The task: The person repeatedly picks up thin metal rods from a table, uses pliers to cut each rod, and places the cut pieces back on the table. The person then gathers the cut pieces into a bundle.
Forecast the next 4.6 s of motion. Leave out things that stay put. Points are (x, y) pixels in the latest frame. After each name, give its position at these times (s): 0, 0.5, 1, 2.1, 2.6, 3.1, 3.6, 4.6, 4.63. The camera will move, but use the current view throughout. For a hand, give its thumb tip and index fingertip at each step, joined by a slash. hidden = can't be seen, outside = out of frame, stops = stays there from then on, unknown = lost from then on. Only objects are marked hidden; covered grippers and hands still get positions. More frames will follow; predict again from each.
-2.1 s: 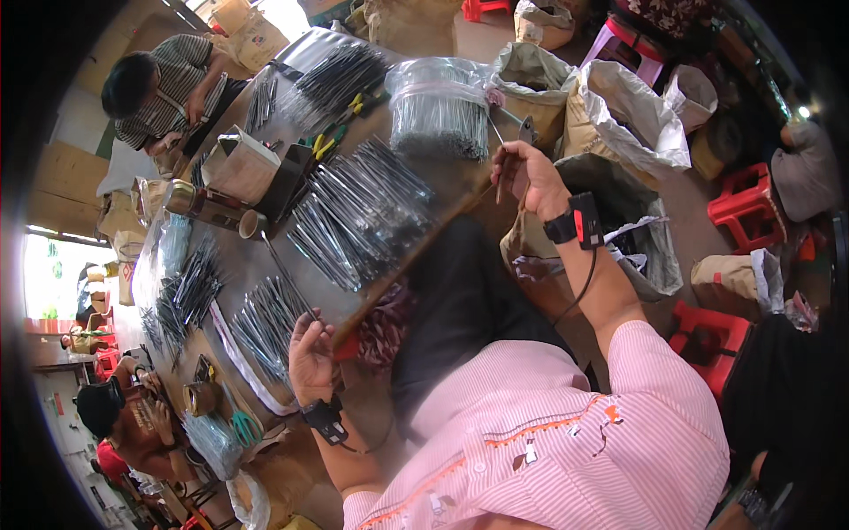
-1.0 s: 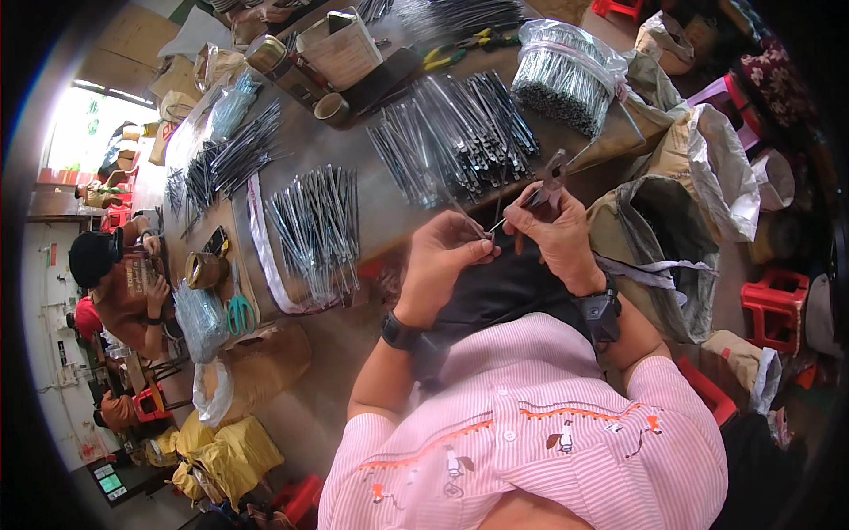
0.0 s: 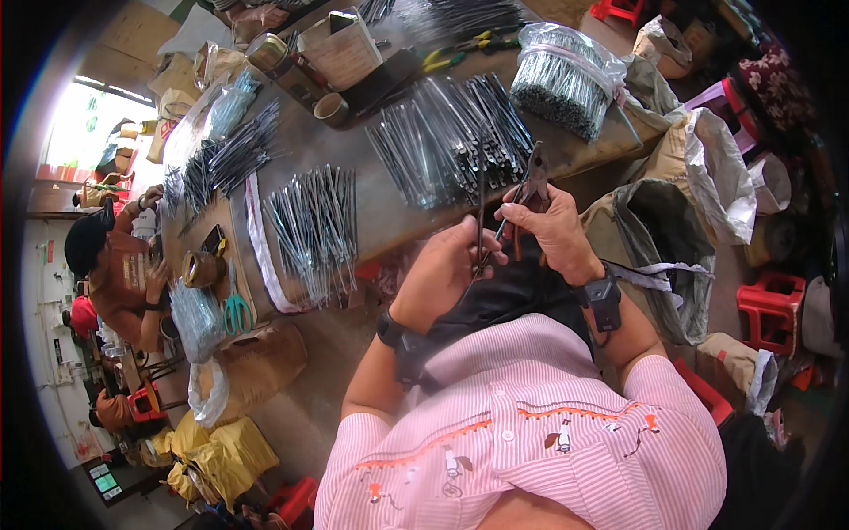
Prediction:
pliers with brown handles: (531, 189) (551, 215) (526, 228) (492, 222) (524, 210) (572, 196) (600, 151) (584, 166) (578, 169)
flat metal rod: (480, 205) (512, 235) (549, 259) hidden hidden hidden hidden hidden hidden
thin wire rod: (499, 232) (496, 213) (517, 193) hidden hidden hidden hidden hidden hidden
flat metal rod: hidden hidden hidden hidden hidden hidden (375, 184) (430, 197) (436, 199)
left hand: (481, 230)/(487, 233) (484, 233)/(485, 217) (484, 235)/(490, 219) (387, 227)/(382, 218) (331, 228)/(318, 227) (386, 195)/(375, 190) (368, 209)/(374, 205) (431, 242)/(433, 229) (439, 244)/(441, 230)
right hand: (506, 207)/(507, 200) (554, 201)/(527, 210) (543, 272)/(519, 216) (509, 246)/(502, 234) (532, 239)/(513, 228) (568, 210)/(556, 207) (584, 146)/(580, 150) (566, 158)/(564, 157) (558, 163)/(556, 160)

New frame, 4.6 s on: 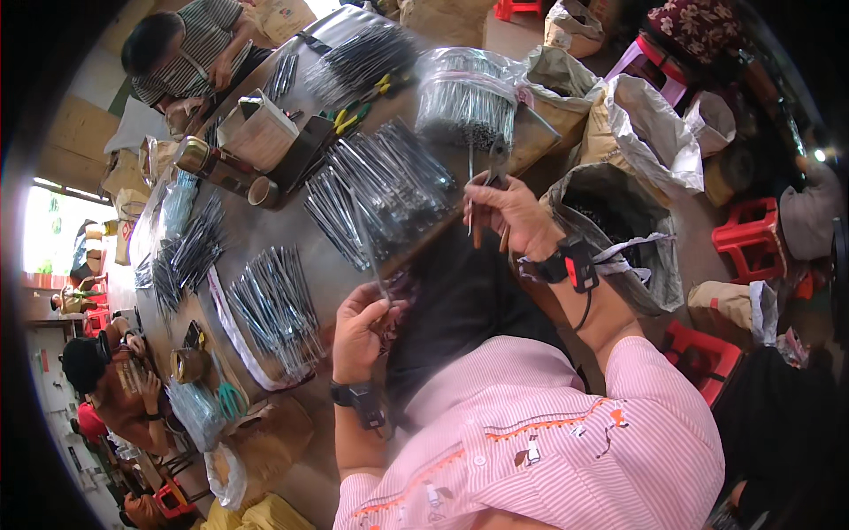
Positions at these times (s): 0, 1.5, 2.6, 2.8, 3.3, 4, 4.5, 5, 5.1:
pliers with brown handles: (494, 188) (453, 225) (458, 269) (455, 268) (453, 265) (440, 258) (460, 241) (504, 198) (510, 194)
flat metal rod: (370, 257) (398, 244) (480, 283) (477, 282) (417, 267) hidden hidden hidden hidden
thin wire rod: (470, 183) (429, 285) (442, 233) (438, 236) (421, 251) hidden hidden hidden hidden
left hand: (384, 299)/(382, 285) (422, 299)/(426, 286) (417, 281)/(421, 269) (414, 281)/(417, 269) (413, 282)/(405, 268) (315, 311)/(298, 304) (353, 251)/(350, 253) (337, 259)/(339, 253) (335, 259)/(337, 253)
right hand: (472, 189)/(471, 186) (432, 251)/(432, 246) (491, 301)/(448, 263) (488, 287)/(448, 253) (475, 284)/(462, 272) (456, 282)/(429, 263) (476, 271)/(446, 253) (509, 219)/(491, 208) (514, 211)/(498, 203)

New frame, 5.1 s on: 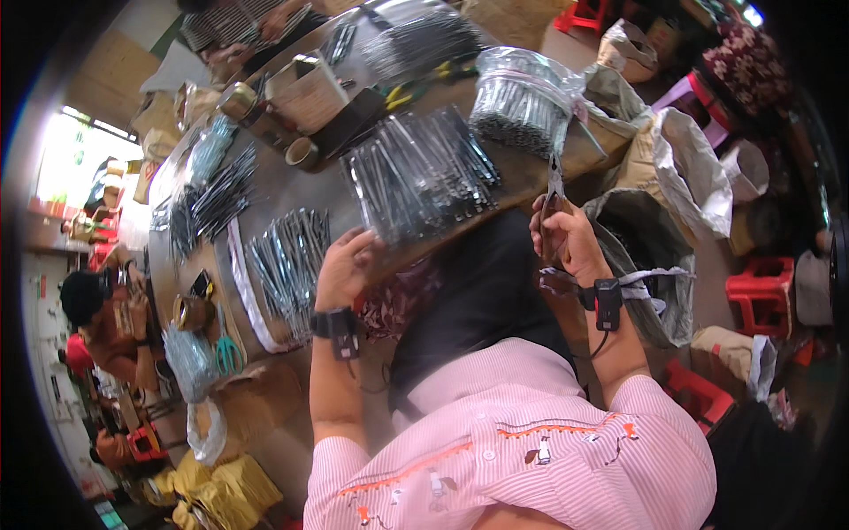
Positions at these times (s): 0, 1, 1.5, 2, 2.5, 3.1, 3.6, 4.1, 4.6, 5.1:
pliers with brown handles: (552, 201) (585, 169) (588, 170) (578, 135) (560, 184) (491, 229) (492, 214) (480, 218) (504, 245) (486, 261)
flat metal rod: hidden (349, 239) (359, 255) (385, 262) (409, 264) (443, 266) (437, 251) (450, 280) (486, 263) (501, 268)
thin wire rod: hidden hidden (569, 146) (560, 149) (549, 153) (494, 218) (459, 265) (462, 247) (460, 240) (465, 229)
left hand: (367, 233)/(369, 226) (355, 283)/(357, 267) (364, 294)/(365, 278) (389, 301)/(390, 285) (426, 299)/(427, 283) (450, 276)/(441, 265) (453, 299)/(453, 273) (442, 266)/(446, 269) (448, 269)/(452, 256) (445, 264)/(449, 250)
right hand: (553, 219)/(539, 208) (574, 159)/(573, 168) (575, 159)/(570, 165) (577, 119)/(570, 122) (538, 178)/(534, 179) (460, 255)/(462, 245) (468, 235)/(462, 223) (456, 244)/(457, 235) (514, 278)/(479, 261) (507, 296)/(475, 253)

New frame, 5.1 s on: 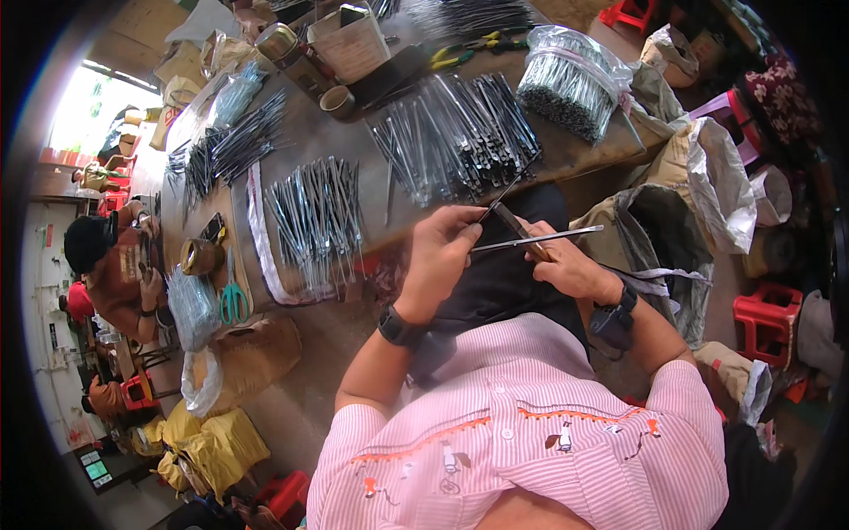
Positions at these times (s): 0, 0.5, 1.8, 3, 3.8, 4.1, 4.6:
pliers with brown handles: (520, 231) (515, 228) (542, 197) (625, 159) (569, 180) (558, 190) (572, 171)
flat metal rod: (389, 196) (389, 196) (389, 179) (391, 207) (498, 220) (498, 215) (483, 222)
thin wire rod: hidden hidden hidden (617, 139) (529, 199) (526, 204) (507, 208)
left hand: (480, 227)/(485, 213) (476, 226)/(483, 213) (388, 206)/(381, 199) (387, 236)/(386, 214) (484, 240)/(480, 224) (491, 235)/(482, 222) (485, 248)/(481, 232)
right hand: (536, 269)/(509, 221) (536, 254)/(521, 234) (538, 222)/(529, 212) (623, 140)/(617, 141) (538, 189)/(541, 181) (521, 206)/(525, 200) (535, 176)/(534, 164)

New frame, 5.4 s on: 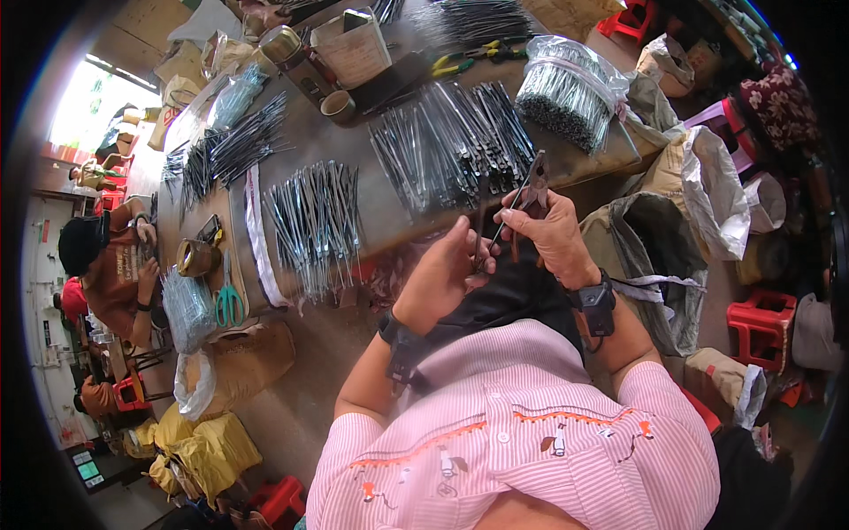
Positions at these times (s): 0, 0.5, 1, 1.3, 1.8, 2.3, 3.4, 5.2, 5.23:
pliers with brown handles: (531, 195) (546, 229) (521, 240) (516, 240) (518, 240) (504, 231) (628, 152) hidden hidden
flat metal rod: (480, 212) (520, 240) (540, 262) (538, 257) (537, 254) (478, 207) hidden hidden hidden
thin wire rod: (499, 232) (506, 209) (514, 202) (511, 202) (506, 205) (494, 192) hidden hidden hidden
bundle of metal rods: (314, 221) (314, 221) (314, 221) (314, 221) (314, 221) (314, 221) (314, 221) (331, 227) (331, 228)
left hand: (473, 229)/(486, 238) (486, 244)/(491, 231) (483, 243)/(489, 227) (481, 241)/(488, 226) (481, 244)/(486, 228) (449, 254)/(441, 226) (314, 246)/(308, 245) (314, 237)/(300, 231) (318, 238)/(302, 228)
right hand: (507, 214)/(505, 204) (549, 218)/(524, 230) (538, 285)/(513, 241) (536, 286)/(508, 242) (539, 266)/(521, 242) (518, 255)/(500, 225) (616, 169)/(627, 165) (377, 209)/(305, 217) (378, 211)/(305, 219)

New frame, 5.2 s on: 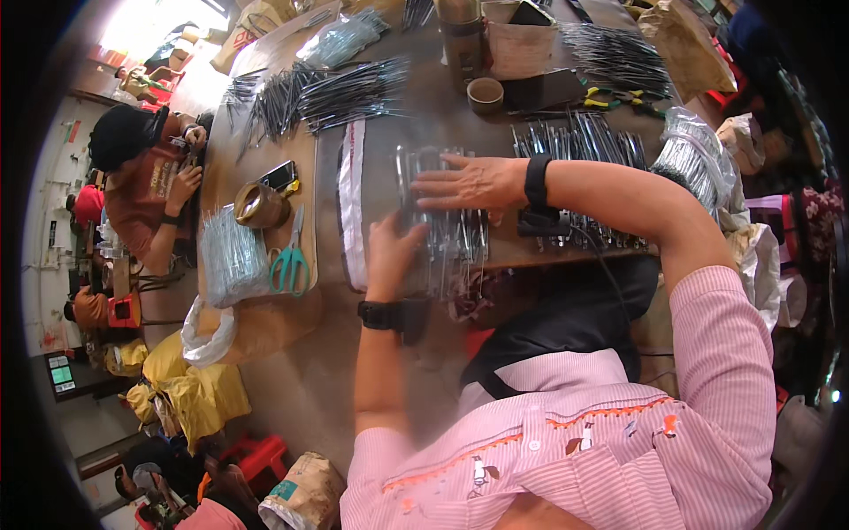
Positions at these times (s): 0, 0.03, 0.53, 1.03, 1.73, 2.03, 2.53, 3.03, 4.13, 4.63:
bundle of metal rods: (448, 223) (449, 223) (456, 225) (415, 241) (416, 289) (388, 271) (464, 178) (475, 196) (478, 172) (504, 181)
left hand: (424, 227)/(402, 212) (429, 229)/(406, 210) (444, 231)/(426, 210) (493, 324)/(488, 315) (466, 294)/(464, 286) (457, 265)/(433, 244) (494, 228)/(441, 168) (501, 222)/(449, 181) (501, 221)/(474, 195) (510, 254)/(491, 211)
right hand: (496, 218)/(423, 203) (497, 219)/(421, 204) (457, 208)/(422, 206) (447, 241)/(414, 222) (455, 280)/(425, 260) (443, 270)/(412, 232) (459, 226)/(449, 165) (465, 232)/(457, 177) (464, 209)/(465, 175) (481, 207)/(485, 179)

